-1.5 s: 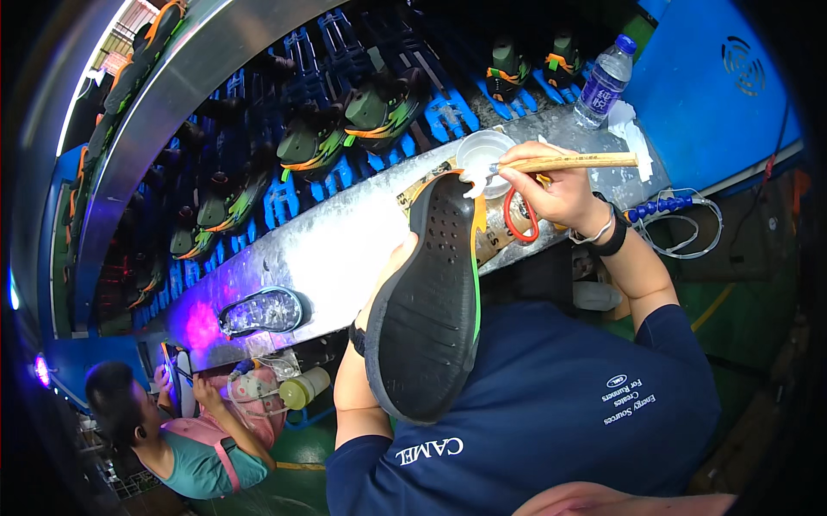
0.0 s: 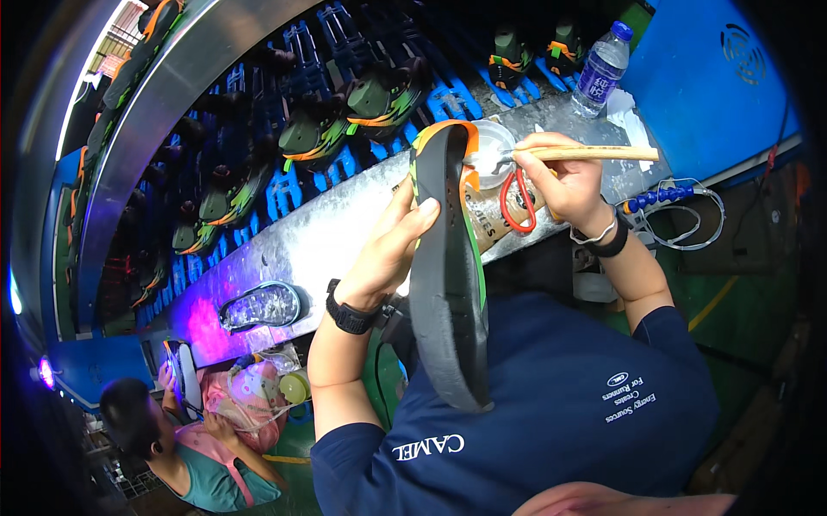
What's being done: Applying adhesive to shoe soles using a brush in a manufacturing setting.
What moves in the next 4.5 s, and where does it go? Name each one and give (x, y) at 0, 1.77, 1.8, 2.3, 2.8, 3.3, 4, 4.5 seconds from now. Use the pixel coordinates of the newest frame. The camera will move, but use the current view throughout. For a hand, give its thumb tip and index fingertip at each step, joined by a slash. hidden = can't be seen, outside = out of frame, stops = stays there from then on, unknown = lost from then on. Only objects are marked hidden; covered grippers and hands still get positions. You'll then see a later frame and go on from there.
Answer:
wooden-handled glue brush: (575, 154) (644, 198) (644, 198) (641, 186) (640, 177) (647, 191) (644, 197) (603, 142)
black sole with orange-green trim: (448, 264) outside outside outside outside outside outside hidden
black sole with orange-green trim: hidden hidden hidden hidden hidden (123, 54) (106, 32) (97, 118)
left hand: (435, 202)/(438, 167) outside outside outside outside (144, 60)/(120, 87) unknown
right hand: (521, 161)/(518, 148) (626, 193)/(620, 188) (626, 193)/(620, 188) (620, 179)/(616, 175) (621, 172)/(616, 169) (629, 185)/(624, 181) (623, 192)/(620, 186) (566, 150)/(564, 145)

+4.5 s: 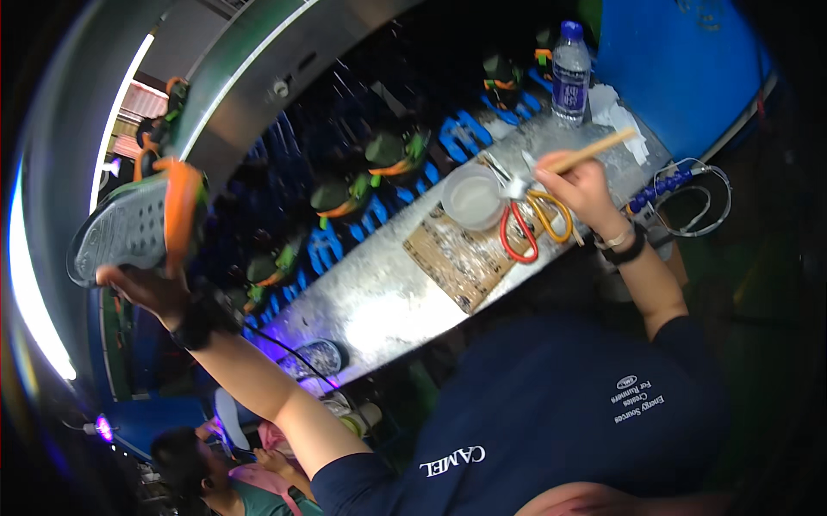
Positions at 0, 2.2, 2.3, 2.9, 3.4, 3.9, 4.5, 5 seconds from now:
wooden-handled glue brush: (575, 157) (537, 179) (536, 184) (546, 208) (553, 184) (547, 188) (535, 180) (539, 149)
black sole with orange-green trim: (140, 226) (367, 180) (363, 181) (328, 191) (392, 175) (398, 181) (415, 190) (434, 194)
left hand: (103, 274)/(120, 214) (407, 254)/(377, 206) (405, 256)/(374, 208) (406, 255)/(384, 231) (419, 245)/(389, 193) (416, 236)/(392, 188) (426, 248)/(407, 195) (440, 258)/(418, 196)
right hand: (540, 176)/(539, 171) (493, 211)/(483, 200) (493, 212)/(484, 202) (510, 234)/(502, 222) (511, 211)/(505, 200) (500, 222)/(495, 213) (487, 205)/(478, 194) (486, 165)/(478, 151)

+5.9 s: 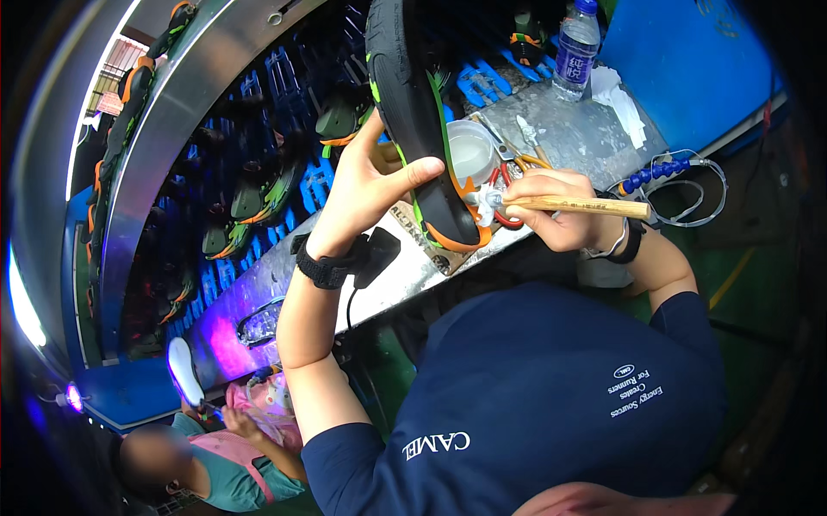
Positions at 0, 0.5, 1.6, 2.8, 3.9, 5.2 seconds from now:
wooden-handled glue brush: (562, 204) (636, 163) (651, 164) (644, 164) (538, 120) (550, 125)
black sole with orange-green trim: (413, 119) (433, 124) outside outside hidden hidden
black sole with orange-green trim: hidden hidden (137, 76) (124, 57) (348, 232) (343, 154)
left hand: (444, 163)/(418, 107) (464, 141)/(443, 106) (152, 71)/(131, 102) (126, 67)/(104, 75) (304, 247)/(342, 206) (390, 209)/(360, 161)
right hand: (517, 210)/(514, 200) (596, 170)/(593, 154) (629, 158)/(625, 151) (604, 160)/(599, 151) (504, 143)/(502, 137) (506, 150)/(505, 144)

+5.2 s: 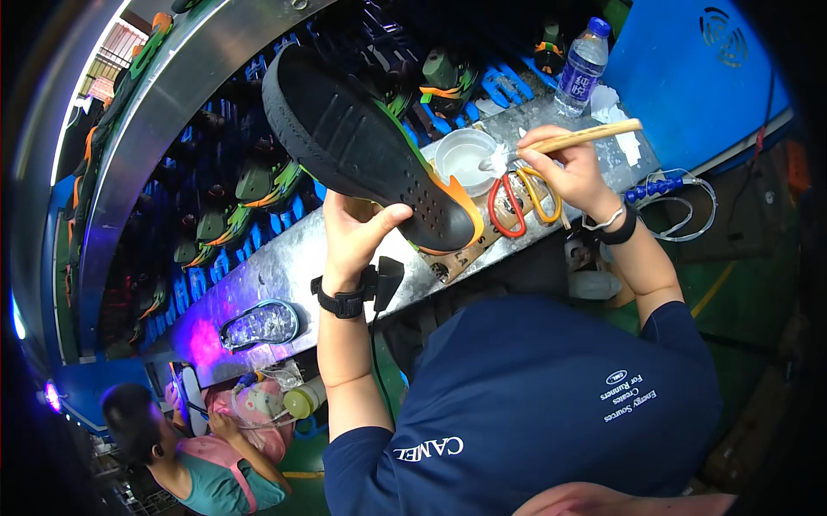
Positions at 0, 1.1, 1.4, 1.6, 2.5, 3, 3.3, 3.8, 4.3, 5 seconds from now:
wooden-handled glue brush: (569, 139) (580, 185) (584, 192) (582, 182) (584, 170) (592, 136) (591, 125) (581, 170) (590, 208) (664, 211)
black sole with orange-green trim: (362, 148) (343, 137) (333, 149) (341, 142) (406, 138) (426, 151) (437, 155) (428, 147) (421, 122) hidden
left hand: (410, 210)/(379, 158) (432, 219)/(410, 184) (447, 234)/(431, 198) (446, 233)/(428, 190) (443, 196)/(418, 144) (466, 214)/(441, 161) (471, 222)/(446, 162) (468, 205)/(441, 148) (456, 184)/(423, 128) unknown
right hand: (524, 159)/(523, 153) (535, 204)/(530, 192) (542, 208)/(537, 197) (544, 196)/(538, 186) (525, 184)/(523, 176) (530, 144)/(526, 134) (526, 126)/(523, 113) (524, 168)/(523, 160) (551, 220)/(548, 213) (646, 202)/(641, 197)

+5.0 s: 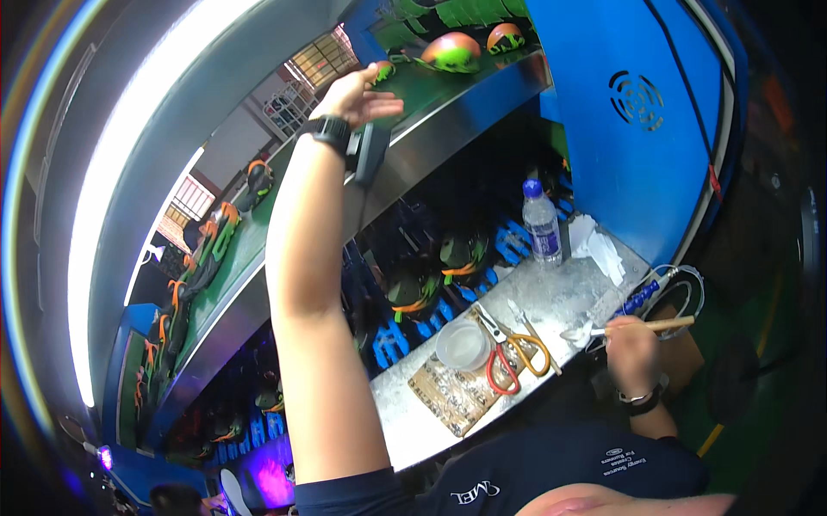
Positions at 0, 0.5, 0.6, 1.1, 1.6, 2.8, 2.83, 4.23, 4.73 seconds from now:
wooden-handled glue brush: (636, 328) (640, 296) (643, 293) (624, 291) (612, 307) (488, 303) (488, 304) (469, 350) (481, 366)
black sole with orange-green trim: (256, 184) (256, 183) (256, 181) (248, 183) (273, 210) (376, 442) (376, 441) (415, 451) (402, 447)
left hand: (378, 65)/(386, 81) (242, 194)/(236, 209) (243, 197)/(238, 216) (211, 210)/(203, 178) (291, 193)/(260, 190) (358, 426)/(397, 417) (358, 426)/(396, 417) (392, 415)/(424, 409) (387, 411)/(415, 398)
right hand: (614, 329)/(610, 326) (621, 296)/(617, 294) (626, 292)/(623, 290) (605, 293)/(603, 290) (596, 310)/(592, 305) (473, 328)/(475, 323) (473, 329)/(475, 324) (444, 365)/(438, 359) (458, 384)/(452, 379)

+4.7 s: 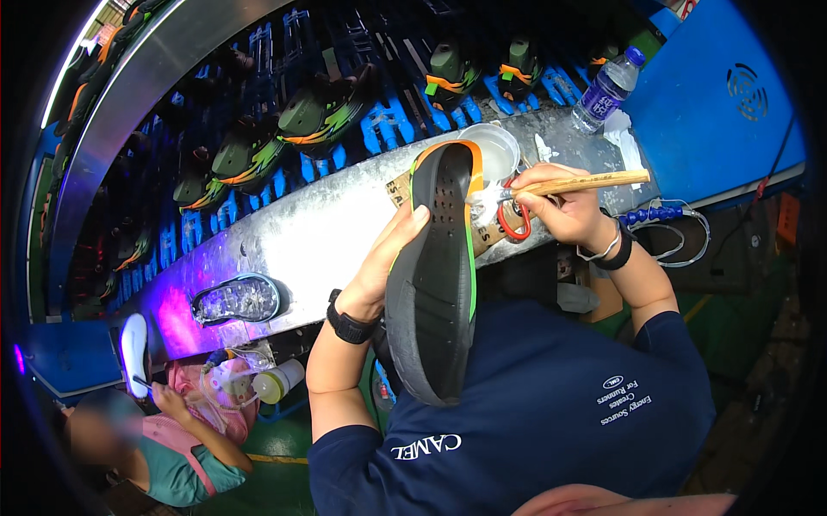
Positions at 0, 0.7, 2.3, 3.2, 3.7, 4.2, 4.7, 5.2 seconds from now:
wooden-handled glue brush: (569, 184) (576, 171) (582, 176) (638, 218) (638, 211) (641, 207) (642, 197) (639, 205)
black sole with orange-green trim: (434, 271) (439, 264) (428, 249) outside outside outside stops
left hand: (423, 206)/(451, 199) (435, 207)/(441, 177) (435, 191)/(425, 149) outside unknown
right hand: (523, 197)/(520, 187) (530, 179)/(526, 165) (533, 176)/(531, 161) (623, 212)/(618, 204) (621, 203)/(617, 197) (629, 198)/(625, 193) (627, 189)/(623, 184) (624, 197)/(620, 191)

